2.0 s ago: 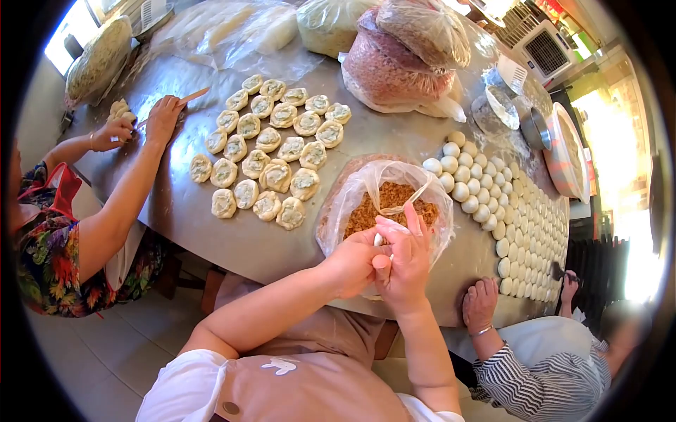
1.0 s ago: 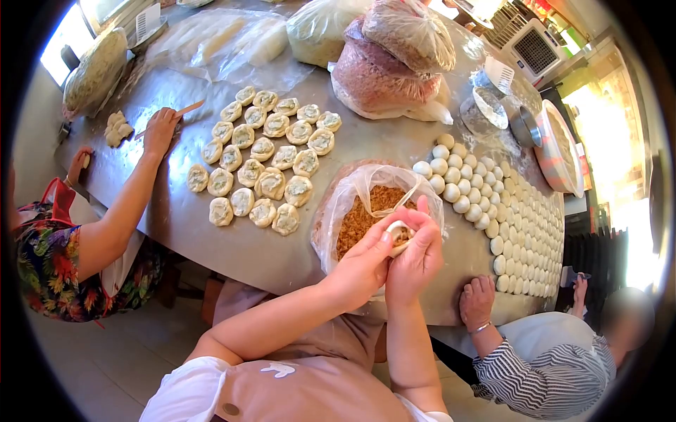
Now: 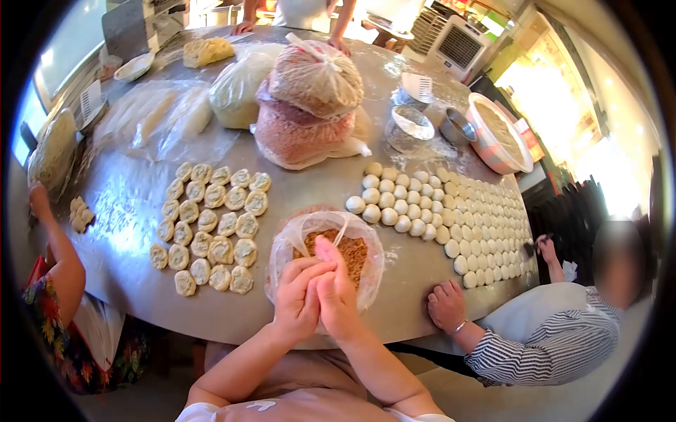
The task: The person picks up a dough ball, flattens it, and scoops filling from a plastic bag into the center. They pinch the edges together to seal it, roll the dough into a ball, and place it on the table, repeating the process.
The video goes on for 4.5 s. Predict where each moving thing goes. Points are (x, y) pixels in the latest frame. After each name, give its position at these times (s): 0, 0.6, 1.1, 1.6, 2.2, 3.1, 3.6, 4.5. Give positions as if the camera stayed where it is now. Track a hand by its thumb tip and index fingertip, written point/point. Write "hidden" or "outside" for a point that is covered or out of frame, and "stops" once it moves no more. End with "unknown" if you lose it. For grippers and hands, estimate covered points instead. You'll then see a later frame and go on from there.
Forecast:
filled dough piece: (317, 285) (322, 283) (297, 290) (294, 291) (302, 288) (417, 164) (406, 172) hidden
left hand: (319, 280)/(329, 262) (304, 278)/(330, 262) (275, 251)/(296, 279) (275, 264)/(310, 268) (291, 266)/(319, 268) (274, 221)/(290, 223) (277, 219)/(290, 229) (193, 287)/(179, 286)
right hand: (330, 276)/(323, 243) (331, 252)/(339, 222) (317, 288)/(339, 239) (308, 286)/(288, 276) (321, 275)/(300, 283) (410, 159)/(419, 164) (402, 163)/(409, 164) (294, 292)/(301, 259)

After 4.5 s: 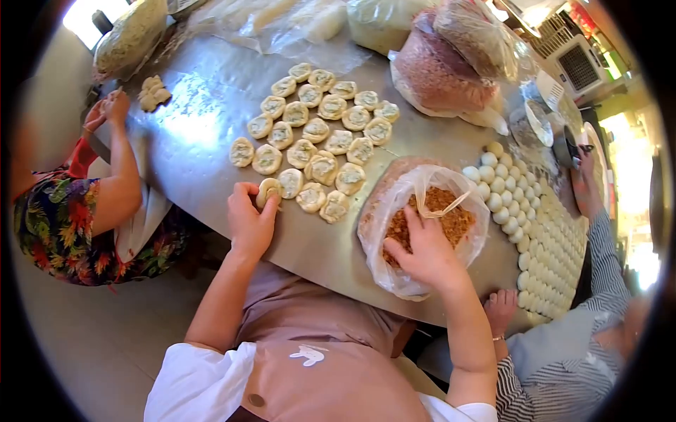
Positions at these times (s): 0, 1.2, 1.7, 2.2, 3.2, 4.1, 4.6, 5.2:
filled dough piece: (268, 193) (424, 239) (422, 230) (428, 251) (441, 256) (446, 250) (432, 245) (426, 252)
left hand: (274, 198)/(258, 193) (418, 221)/(428, 225) (424, 234)/(426, 219) (438, 243)/(445, 237) (443, 243)/(453, 241) (460, 237)/(469, 229) (406, 200)/(446, 189) (433, 227)/(453, 232)
right hand: (391, 242)/(409, 209) (435, 245)/(439, 226) (445, 238)/(454, 218) (412, 271)/(435, 231) (484, 251)/(460, 212) (506, 262)/(494, 200) (458, 256)/(430, 232) (455, 264)/(431, 231)

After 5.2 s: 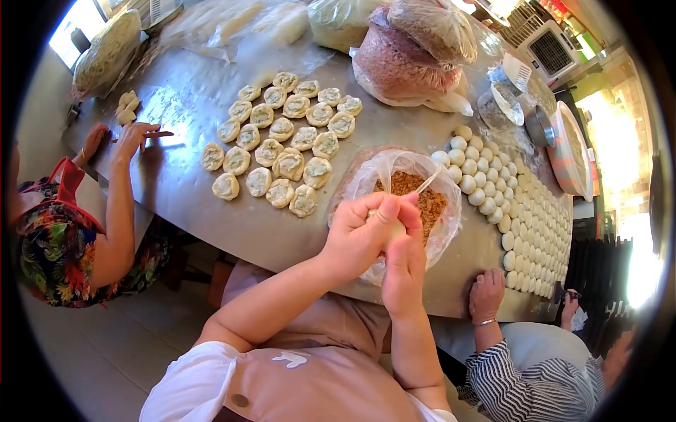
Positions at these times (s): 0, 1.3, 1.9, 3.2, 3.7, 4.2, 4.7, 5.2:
filled dough piece: (392, 229) (497, 131) (486, 139) hidden hidden hidden hidden hidden
filled dough piece: (225, 187) hidden hidden (228, 187) (307, 208) (396, 226) (395, 216) (392, 217)
left hand: (393, 200)/(418, 206) (370, 147)/(381, 149) (377, 184)/(388, 174) (235, 189)/(221, 185) (309, 207)/(325, 192) (391, 205)/(404, 209) (398, 210)/(406, 210) (395, 209)/(399, 206)
right hand: (421, 235)/(395, 208) (495, 125)/(497, 128) (481, 132)/(488, 138) (370, 224)/(384, 195) (385, 247)/(386, 232) (412, 220)/(414, 207) (405, 225)/(407, 210) (412, 232)/(415, 219)

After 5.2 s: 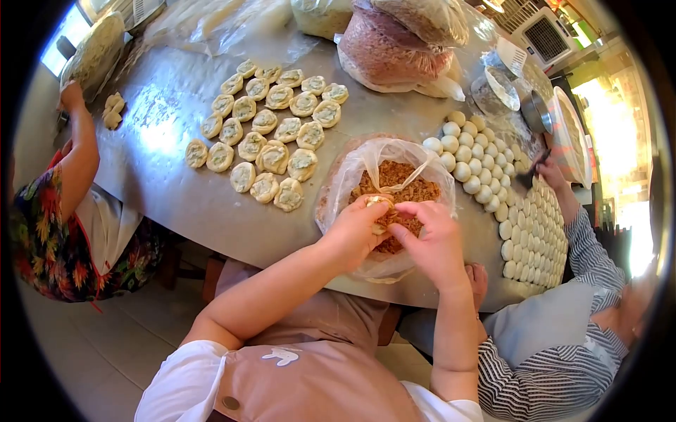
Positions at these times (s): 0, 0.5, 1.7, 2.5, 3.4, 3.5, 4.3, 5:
filled dough piece: (378, 211) (381, 213) (396, 222) (415, 217) (403, 219) (406, 215) (369, 228) (384, 222)
left hand: (384, 200)/(388, 197) (388, 200)/(392, 196) (377, 188)/(409, 190) (403, 219)/(415, 196) (396, 219)/(414, 204) (400, 206)/(417, 198) (377, 193)/(404, 209) (369, 193)/(404, 200)
right hand: (402, 225)/(405, 211) (400, 223)/(406, 214) (414, 224)/(403, 203) (456, 210)/(427, 184) (426, 197)/(436, 163) (436, 206)/(441, 158) (399, 220)/(368, 211) (414, 225)/(374, 218)

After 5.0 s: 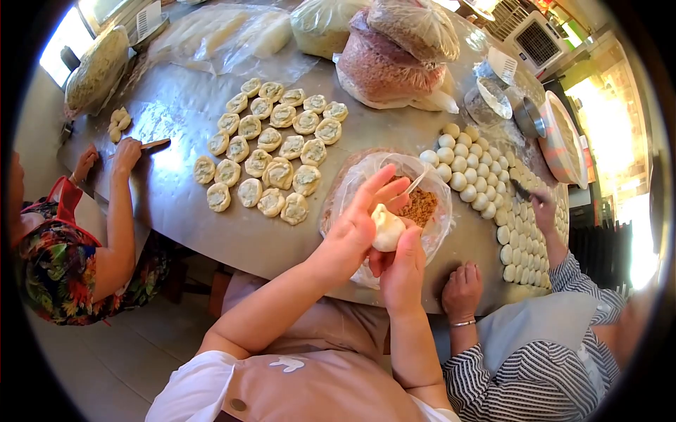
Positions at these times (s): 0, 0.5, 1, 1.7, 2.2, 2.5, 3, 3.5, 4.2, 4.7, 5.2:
filled dough piece: (386, 229) (375, 247) (383, 231) (474, 120) (469, 122) (470, 124) hidden hidden hidden hidden hidden
filled dough piece: (204, 170) (204, 170) (204, 170) (204, 170) (204, 170) (204, 170) (204, 170) (204, 171) (197, 162) (364, 227) (381, 220)
left hand: (372, 203)/(403, 209) (373, 205)/(393, 230) (370, 192)/(383, 227) (304, 171)/(314, 172) (312, 145)/(318, 156) (313, 155)/(318, 163) (215, 201)/(214, 191) (210, 184)/(193, 181) (196, 163)/(192, 160) (372, 220)/(381, 215) (378, 208)/(396, 209)
right hand: (414, 231)/(377, 226) (407, 231)/(363, 230) (384, 233)/(373, 207) (469, 119)/(477, 115) (456, 117)/(464, 125) (454, 119)/(462, 122) (474, 160)/(474, 166) (352, 228)/(372, 201) (377, 241)/(384, 236) (400, 221)/(405, 214) (384, 227)/(390, 207)

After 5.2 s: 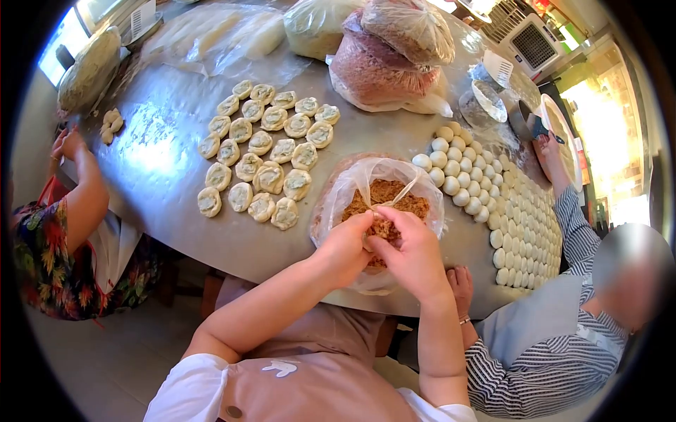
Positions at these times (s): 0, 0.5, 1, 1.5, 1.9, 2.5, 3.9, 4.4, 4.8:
filled dough piece: (372, 227) (370, 226) (371, 227) (379, 241) (385, 237) (396, 244) hidden hidden (287, 250)
left hand: (369, 214)/(387, 215) (374, 218)/(379, 214) (376, 216)/(382, 213) (387, 240)/(396, 229) (387, 228)/(395, 217) (390, 236)/(402, 221) (396, 271)/(399, 247) (364, 265)/(368, 256) (309, 239)/(322, 230)
right hand: (374, 234)/(381, 214) (384, 238)/(386, 216) (386, 240)/(390, 224) (362, 255)/(384, 223) (411, 229)/(392, 220) (442, 232)/(406, 199) (387, 225)/(401, 197) (368, 253)/(376, 248) (446, 237)/(447, 237)

